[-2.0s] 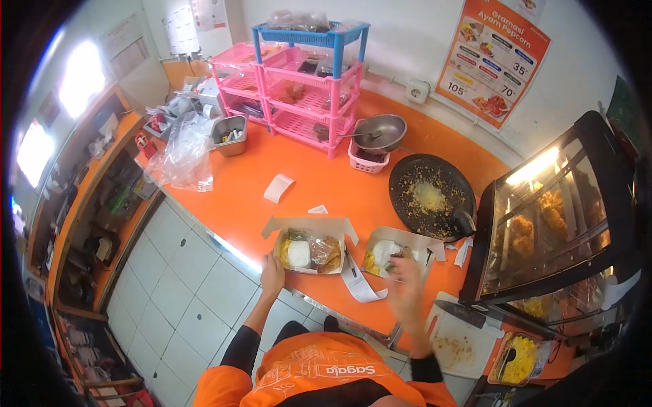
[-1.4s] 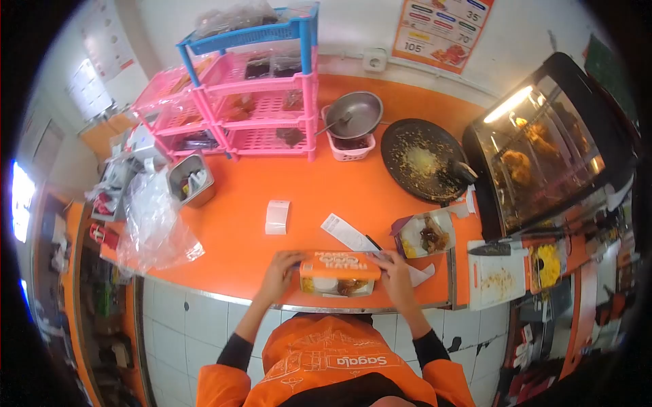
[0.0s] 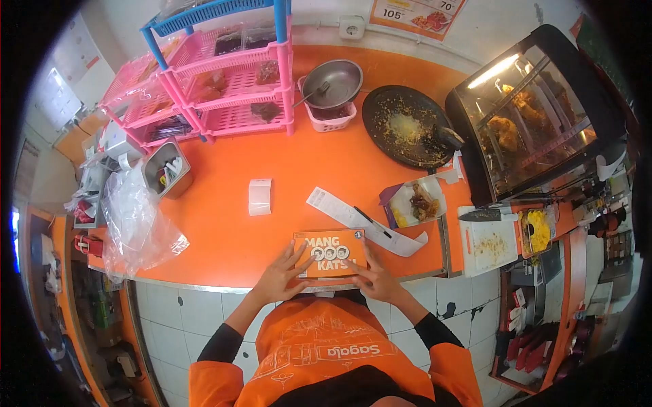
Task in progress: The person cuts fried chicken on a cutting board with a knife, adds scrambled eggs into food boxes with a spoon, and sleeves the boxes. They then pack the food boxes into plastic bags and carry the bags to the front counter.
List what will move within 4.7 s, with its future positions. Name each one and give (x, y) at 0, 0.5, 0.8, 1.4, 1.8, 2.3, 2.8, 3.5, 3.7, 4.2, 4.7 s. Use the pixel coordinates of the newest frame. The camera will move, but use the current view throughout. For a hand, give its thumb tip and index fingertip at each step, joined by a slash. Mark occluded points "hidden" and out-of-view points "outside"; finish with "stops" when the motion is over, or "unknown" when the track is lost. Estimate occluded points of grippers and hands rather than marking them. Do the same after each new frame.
orange Mang Katsu food box: (415, 202) (415, 202) (415, 202) (418, 202) (416, 191) (342, 249) (338, 255) stops
left hand: (306, 281)/(314, 258) (322, 278)/(327, 266) (319, 278)/(329, 271) (396, 220)/(384, 221) (390, 204)/(382, 211) (303, 261)/(296, 265) (295, 242)/(305, 224) (305, 271)/(305, 244) (311, 285)/(302, 238) (310, 277)/(328, 263) (325, 285)/(333, 266)
right hand: (356, 276)/(347, 260) (336, 276)/(343, 262) (341, 269)/(342, 252) (436, 193)/(440, 184) (439, 187)/(440, 180) (374, 247)/(376, 228) (388, 231)/(383, 218) (368, 261)/(375, 242) (370, 282)/(378, 245) (366, 284)/(361, 259) (353, 289)/(358, 264)

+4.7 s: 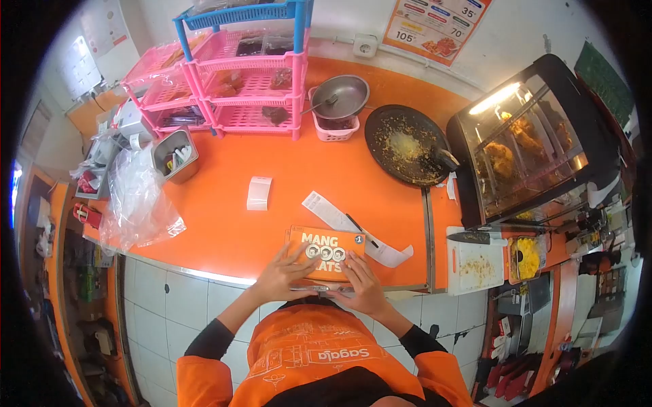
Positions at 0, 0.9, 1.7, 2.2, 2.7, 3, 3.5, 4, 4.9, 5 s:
orange Mang Katsu food box: (326, 254) (285, 249) (285, 249) (304, 248) (204, 242) (211, 266) (197, 257) (165, 213) (163, 229) (162, 228)
clear plastic bag: (141, 208) (141, 208) (165, 230) (201, 229) (188, 227) (176, 239) (175, 220) (184, 220) (195, 238) (193, 237)
left hand: (308, 280)/(318, 263) (196, 235)/(185, 217) (121, 205)/(119, 187) (175, 209)/(164, 187) (173, 197)/(180, 196) (175, 195)/(183, 194) (140, 190)/(151, 194) (135, 253)/(137, 227) (153, 254)/(155, 246) (149, 254)/(142, 240)
right hand: (335, 288)/(342, 264) (285, 224)/(291, 195) (153, 269)/(143, 254) (311, 278)/(298, 221) (206, 268)/(196, 217) (212, 290)/(201, 239) (201, 279)/(195, 224) (174, 251)/(173, 218) (159, 248)/(161, 222) (162, 249)/(161, 224)

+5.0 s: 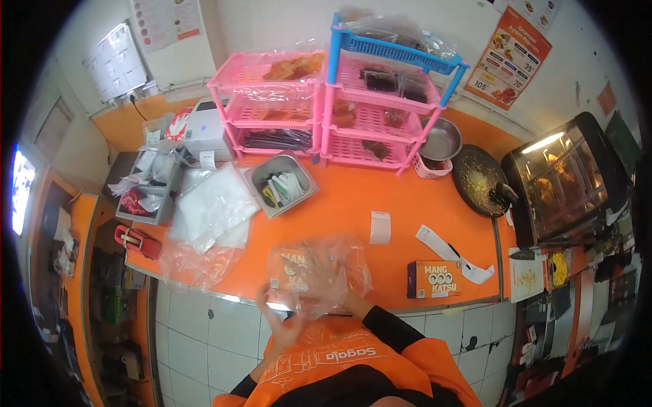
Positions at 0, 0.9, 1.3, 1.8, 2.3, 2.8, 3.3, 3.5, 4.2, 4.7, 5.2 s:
orange Mang Katsu food box: (434, 280) (430, 280) (410, 244) (313, 296) (321, 294) (326, 300) (331, 288) (325, 283) (309, 286) (300, 286) (297, 287)
orange Mang Katsu food box: (309, 272) (344, 286) (333, 288) hidden hidden hidden hidden hidden hidden hidden hidden
clear plastic bag: (319, 275) (348, 292) (335, 300) (319, 290) (330, 295) (341, 303) (343, 291) (331, 291) (319, 292) (306, 292) (298, 292)
long white paper receipt: (452, 255) (452, 255) (452, 255) (452, 255) (452, 255) (452, 255) (452, 255) (451, 251) (427, 254) (385, 221) (314, 294)
black pen: (456, 253) (456, 253) (456, 253) (456, 253) (456, 253) (457, 242) (457, 229) (459, 233) (456, 239) stops
left hand: (287, 302)/(272, 286) (256, 306)/(247, 302) (266, 308)/(253, 305) (273, 305)/(267, 293) (269, 341)/(269, 341) (246, 294)/(253, 305) (254, 268)/(257, 254) (244, 277)/(247, 268) (250, 267)/(259, 250) (250, 272)/(260, 249) (247, 256)/(257, 241)
right hand: (306, 295)/(301, 266) (430, 291)/(423, 254) (404, 286)/(428, 206) (306, 322)/(289, 281) (299, 315)/(294, 277) (458, 258)/(455, 247) (458, 237)/(462, 226) (451, 255)/(460, 243) (423, 235)/(427, 228) (388, 222)/(391, 207) (323, 294)/(326, 281)

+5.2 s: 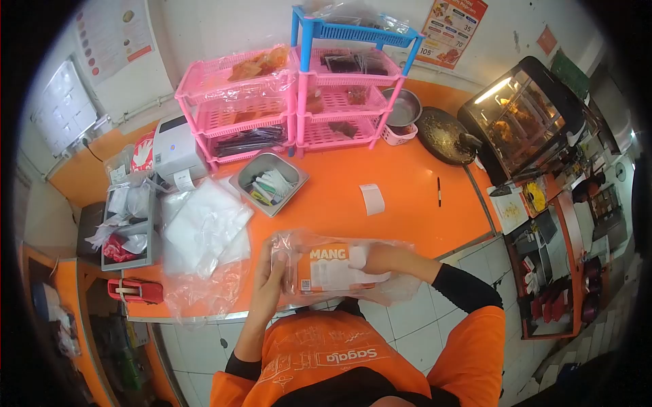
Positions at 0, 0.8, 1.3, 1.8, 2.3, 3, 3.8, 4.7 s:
orange Mang Katsu food box: (331, 269) (345, 267) (342, 267) (347, 265) (344, 265) (354, 268) (358, 267) (219, 280)
clear plastic bag: (341, 270) (351, 275) (358, 272) (359, 274) (361, 275) (381, 268) (359, 270) (225, 278)
long white paper receipt: (344, 273) (345, 266) (351, 261) (360, 261) (360, 262) (366, 262) (364, 262) (202, 278)
left hand: (280, 253)/(281, 236) (350, 286)/(328, 274) (367, 270)/(332, 260) (363, 269)/(334, 261) (365, 269)/(331, 263) (375, 267)/(335, 263) (306, 305)/(310, 284) (287, 282)/(274, 259)
right hand: (351, 270)/(348, 258) (385, 278)/(375, 266) (418, 217)/(411, 214) (449, 253)/(461, 243) (435, 254)/(438, 237) (445, 287)/(430, 278) (427, 266)/(424, 263) (262, 276)/(247, 266)

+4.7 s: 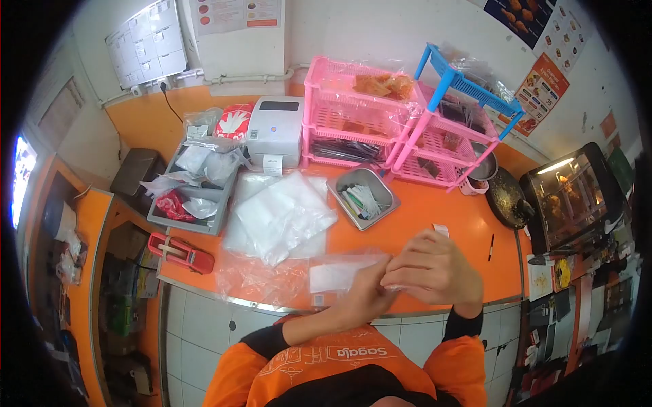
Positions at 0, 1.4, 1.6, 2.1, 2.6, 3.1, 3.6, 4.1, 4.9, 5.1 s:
orange Mang Katsu food box: (344, 281) (400, 254) (389, 252) (364, 288) (366, 288) (365, 288) (367, 290) (365, 301) (376, 297) (377, 299)
orange Mang Katsu food box: hidden (434, 268) (423, 258) hidden hidden hidden hidden hidden hidden hidden
clear plastic bag: (351, 280) (400, 256) (389, 259) (368, 285) (373, 291) (372, 290) (373, 292) (371, 305) (368, 298) (369, 300)
long white paper receipt: (338, 277) hidden hidden (371, 286) (364, 293) (362, 293) (362, 295) (358, 301) (371, 294) (372, 297)
left hand: (404, 295)/(402, 273) (369, 216)/(381, 210) (365, 228)/(369, 223) (373, 289)/(364, 279) (376, 296)/(376, 284) (374, 295)/(375, 284) (375, 306)/(371, 288) (380, 310)/(381, 300) (362, 299)/(357, 295) (360, 299)/(358, 299)
right hand: (402, 286)/(395, 275) (409, 266)/(423, 251) (396, 258)/(389, 252) (378, 202)/(373, 203) (364, 207)/(364, 204) (362, 191)/(363, 188) (375, 207)/(377, 199) (379, 292)/(375, 288) (374, 310)/(375, 307) (379, 301)/(379, 298)

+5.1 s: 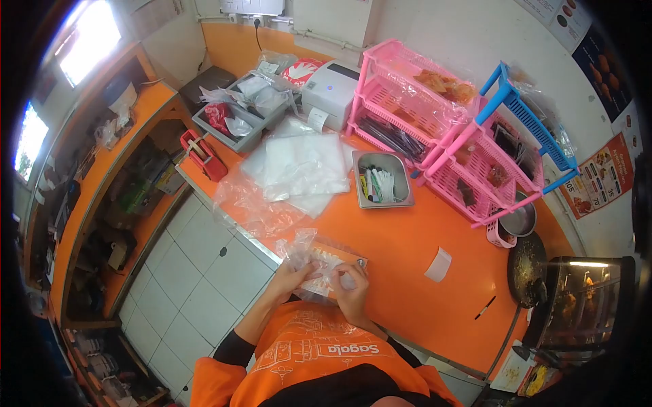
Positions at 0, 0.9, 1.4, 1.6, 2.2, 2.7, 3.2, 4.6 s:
orange Mang Katsu food box: (331, 272) (334, 270) (327, 268) (321, 264) (319, 265) (311, 260) (175, 167) (92, 145)
clear plastic bag: (323, 268) (326, 266) (326, 267) (321, 265) (319, 265) (312, 261) (166, 170) (91, 145)
long white paper receipt: (327, 268) (328, 268) (327, 270) (321, 267) (321, 266) (313, 261) (167, 170) hidden
left hand: (316, 263)/(316, 262) (315, 263)/(314, 262) (318, 265)/(320, 262) (317, 272)/(324, 265) (321, 270)/(330, 269) (308, 268)/(323, 256) (142, 177)/(148, 184) (80, 137)/(80, 140)
right hand: (331, 274)/(332, 270) (327, 269)/(327, 268) (340, 265)/(341, 264) (345, 263)/(343, 257) (351, 243)/(353, 239) (362, 238)/(365, 235) (319, 141)/(323, 140) (334, 165)/(340, 165)

